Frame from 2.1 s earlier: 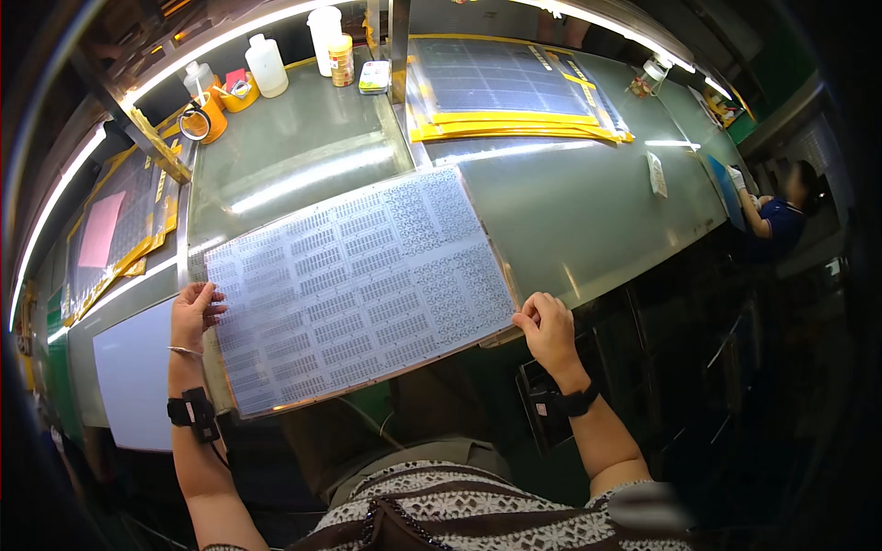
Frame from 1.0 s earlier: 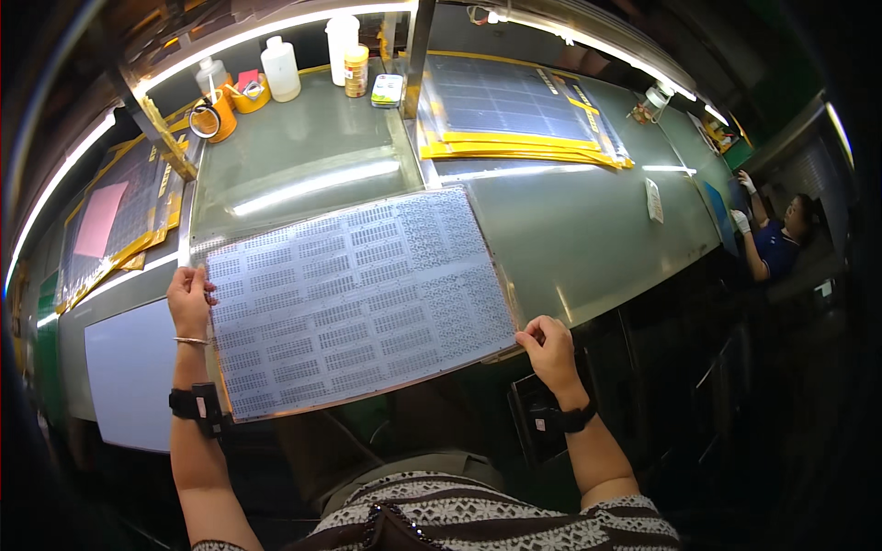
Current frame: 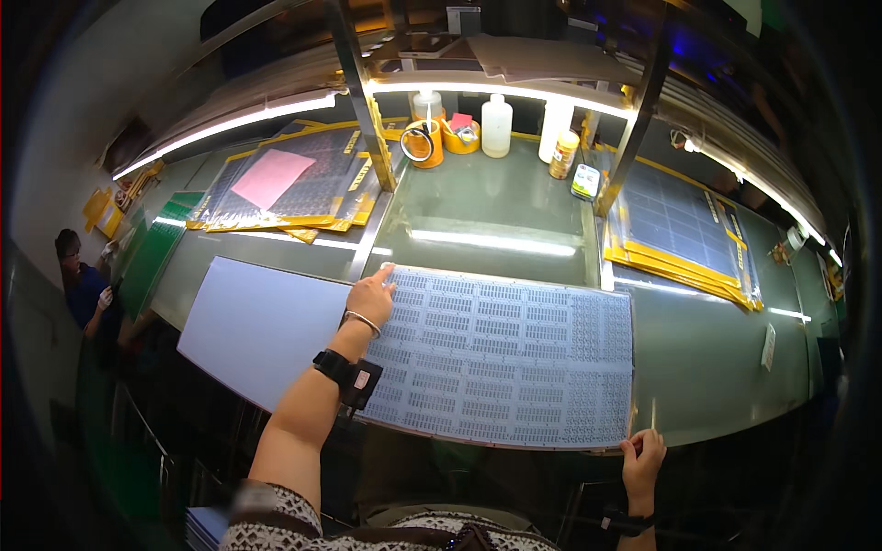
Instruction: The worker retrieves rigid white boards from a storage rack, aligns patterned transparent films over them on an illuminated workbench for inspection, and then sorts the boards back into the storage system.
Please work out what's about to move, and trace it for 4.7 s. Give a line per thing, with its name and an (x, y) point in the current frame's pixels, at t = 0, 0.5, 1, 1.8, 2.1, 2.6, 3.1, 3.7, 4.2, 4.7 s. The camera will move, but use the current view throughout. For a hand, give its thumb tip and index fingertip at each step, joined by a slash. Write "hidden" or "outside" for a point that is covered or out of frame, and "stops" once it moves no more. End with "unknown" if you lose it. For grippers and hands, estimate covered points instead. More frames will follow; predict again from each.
white rigid board with copper edges: (496, 362) (496, 362) (496, 362) (501, 374) (500, 368) (534, 275) (532, 330) (498, 354) stops
white rigid board with copper edges: (262, 328) (262, 328) (262, 328) (262, 328) (262, 328) (262, 328) (278, 319) (270, 235) (252, 348) (265, 346)
transparent film with black block pattern: hidden hidden hidden hidden hidden hidden hidden hidden (239, 360) (221, 367)
left hand: (394, 287)/(390, 264) (404, 287)/(400, 268) (399, 288)/(394, 268) (392, 389)/(358, 355) (346, 428)/(350, 429) (208, 318)/(237, 307) (267, 367)/(275, 368) (250, 372)/(260, 357) (245, 408)/(264, 379) (254, 391)/(269, 374)
right hand: (627, 445)/(637, 447) (630, 447)/(641, 438) (620, 332)/(626, 303) (605, 488)/(621, 457) (626, 443)/(619, 424) (718, 346)/(705, 340) (665, 300)/(655, 306) (425, 307)/(416, 299) (312, 451)/(297, 441) (278, 376)/(287, 384)

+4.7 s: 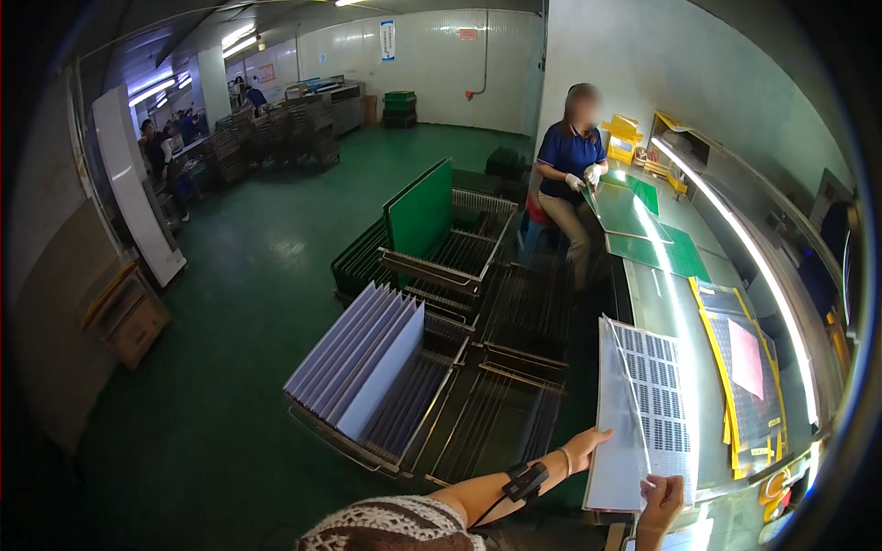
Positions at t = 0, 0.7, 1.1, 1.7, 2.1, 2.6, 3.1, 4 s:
white rigid board with copper edges: (637, 417) (590, 358) (494, 386) (509, 426) (513, 428) (518, 425) hidden hidden
transparent film with black block pattern: (657, 413) (775, 370) (727, 499) outside outside outside outside outside
left hand: (611, 424)/(621, 432) (538, 381)/(536, 377) (488, 410)/(485, 405) (500, 448)/(501, 437) (506, 450)/(506, 439) (510, 447)/(513, 435) (591, 503)/(581, 498) (624, 512)/(622, 505)

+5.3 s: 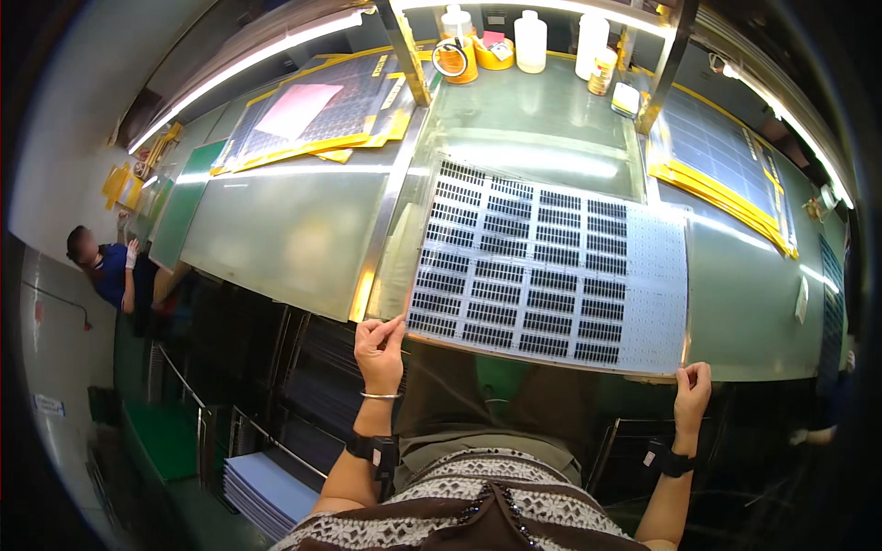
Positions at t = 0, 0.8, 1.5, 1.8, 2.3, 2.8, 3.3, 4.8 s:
transparent film with black block pattern: (554, 273) (567, 276) (556, 277) (559, 277) (560, 280) (562, 280) (565, 287) hidden
left hand: (402, 327)/(398, 316) (399, 320)/(392, 297) (457, 203)/(444, 178) (459, 202)/(447, 178) (454, 207)/(440, 180) (462, 214)/(441, 178) (457, 212)/(436, 179) (378, 293)/(393, 277)
right hand: (683, 372)/(687, 377) (684, 264)/(679, 236) (681, 256)/(677, 221) (687, 255)/(680, 222) (681, 250)/(679, 223) (677, 250)/(676, 227) (683, 271)/(684, 245) outside

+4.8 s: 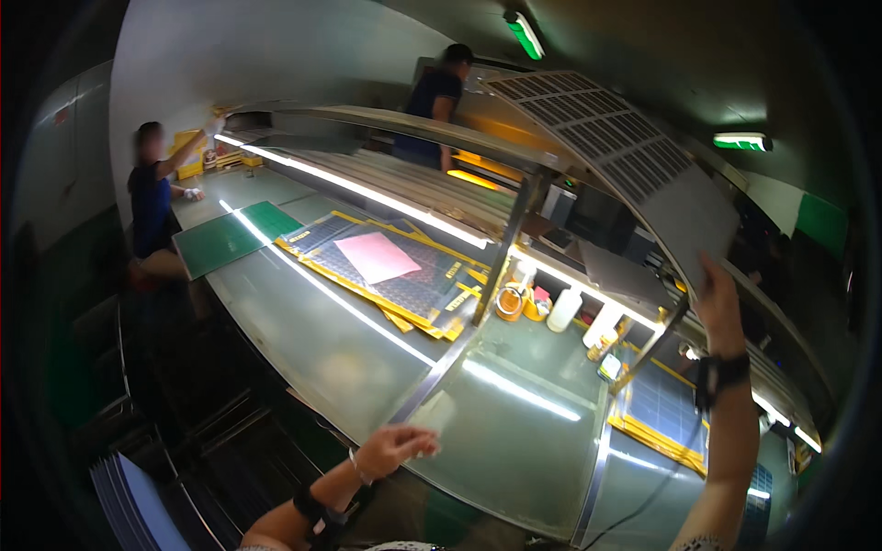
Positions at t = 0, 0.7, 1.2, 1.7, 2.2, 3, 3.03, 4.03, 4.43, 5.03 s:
white rigid board with copper edges: hidden hidden (248, 477) (245, 474) (185, 423) (366, 394) (385, 404) (494, 454) stops
left hand: (421, 436)/(431, 431) (278, 539)/(279, 540) (276, 506)/(274, 511) (264, 495)/(264, 500) (164, 465)/(168, 482) (310, 365)/(311, 367) (329, 364)/(329, 362) (401, 484)/(400, 445) (408, 488)/(414, 461) (405, 492)/(409, 468)
right hand: (695, 275)/(694, 264) (422, 369)/(422, 373) (453, 481)/(455, 459) (466, 489)/(466, 459) (432, 495)/(440, 473) (427, 476)/(424, 478) (421, 487)/(424, 493) (562, 524)/(546, 533) (641, 338)/(632, 346) (433, 214)/(437, 208)

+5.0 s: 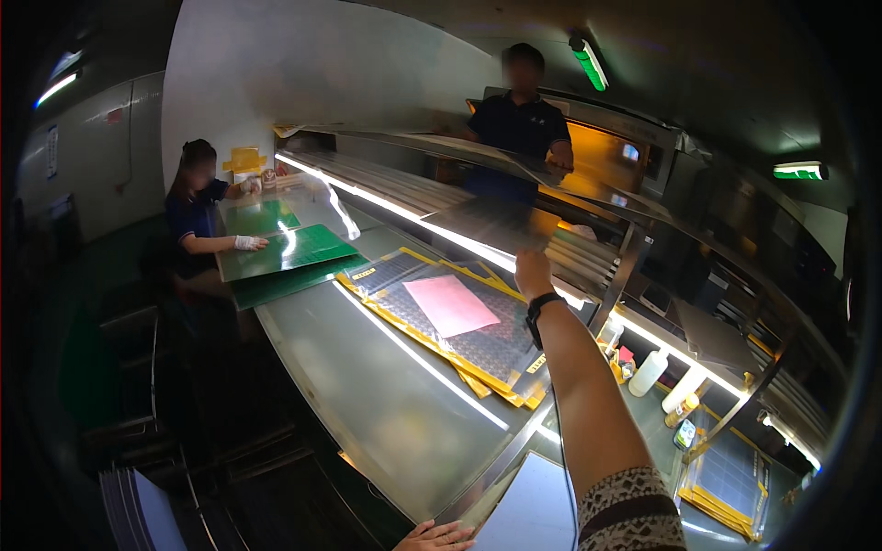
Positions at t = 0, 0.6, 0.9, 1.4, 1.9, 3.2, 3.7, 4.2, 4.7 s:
white rigid board with copper edges: (489, 225) (429, 385) (357, 454) (355, 459) (359, 457) (371, 447) (366, 448) (365, 443) (384, 445)
transparent film with fine pattern: (489, 225) (431, 381) (360, 451) (357, 455) (357, 454) hidden hidden hidden hidden
transparent film with black block pattern: hidden hidden hidden hidden hidden (375, 443) (366, 448) (359, 437) (479, 391)
left hand: outside/(466, 544) (296, 387)/(355, 399) (340, 486)/(344, 474) (338, 505)/(341, 494) (325, 498)/(332, 490) (339, 486)/(359, 479) (353, 488)/(377, 484) (351, 472)/(372, 475) (336, 459)/(316, 451)
right hand: (511, 261)/(515, 254) (552, 445)/(544, 432) (433, 543)/(436, 530) outside outside/(364, 549) (420, 543)/(422, 539) outside/(392, 539) (423, 494)/(421, 500) (680, 482)/(674, 476)

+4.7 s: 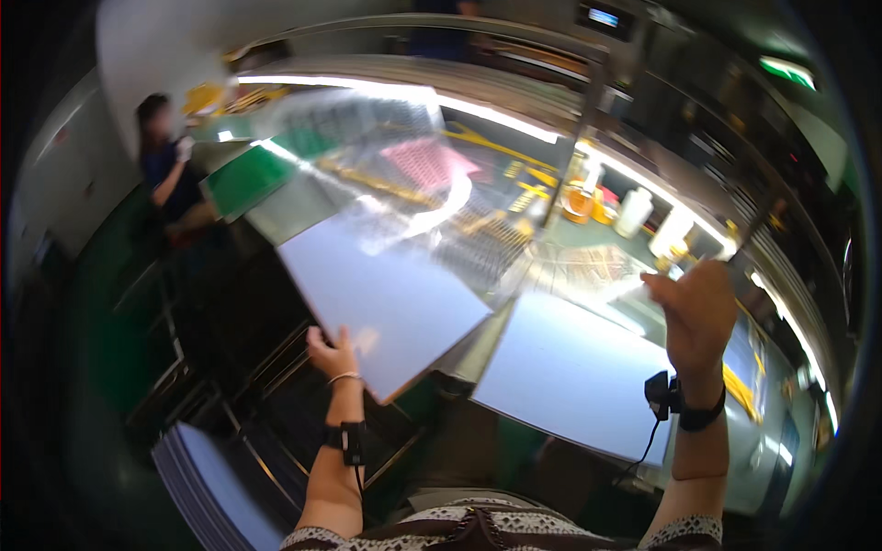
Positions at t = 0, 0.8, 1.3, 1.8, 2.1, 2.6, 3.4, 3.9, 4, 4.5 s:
white rigid board with copper edges: (579, 372) (579, 372) (579, 372) (579, 372) (579, 372) (579, 372) (579, 372) (579, 372) (579, 372) (575, 395)
white rigid board with copper edges: (383, 300) (409, 286) stops
transparent film with black block pattern: (441, 193) (590, 380) (589, 380) (573, 385) (565, 385) (575, 384) (583, 392) stops
left hand: (342, 327)/(324, 326) (499, 316)/(499, 317) (498, 308)/(499, 308) (500, 302)/(492, 283) (500, 301)/(503, 286) (506, 304)/(504, 285) (508, 306)/(499, 279) (435, 389)/(431, 369) (421, 380)/(420, 365) (430, 349)/(436, 356)
right hand: (660, 291)/(652, 280) (652, 466)/(653, 469) (645, 467)/(651, 471) (647, 474)/(654, 477) unknown

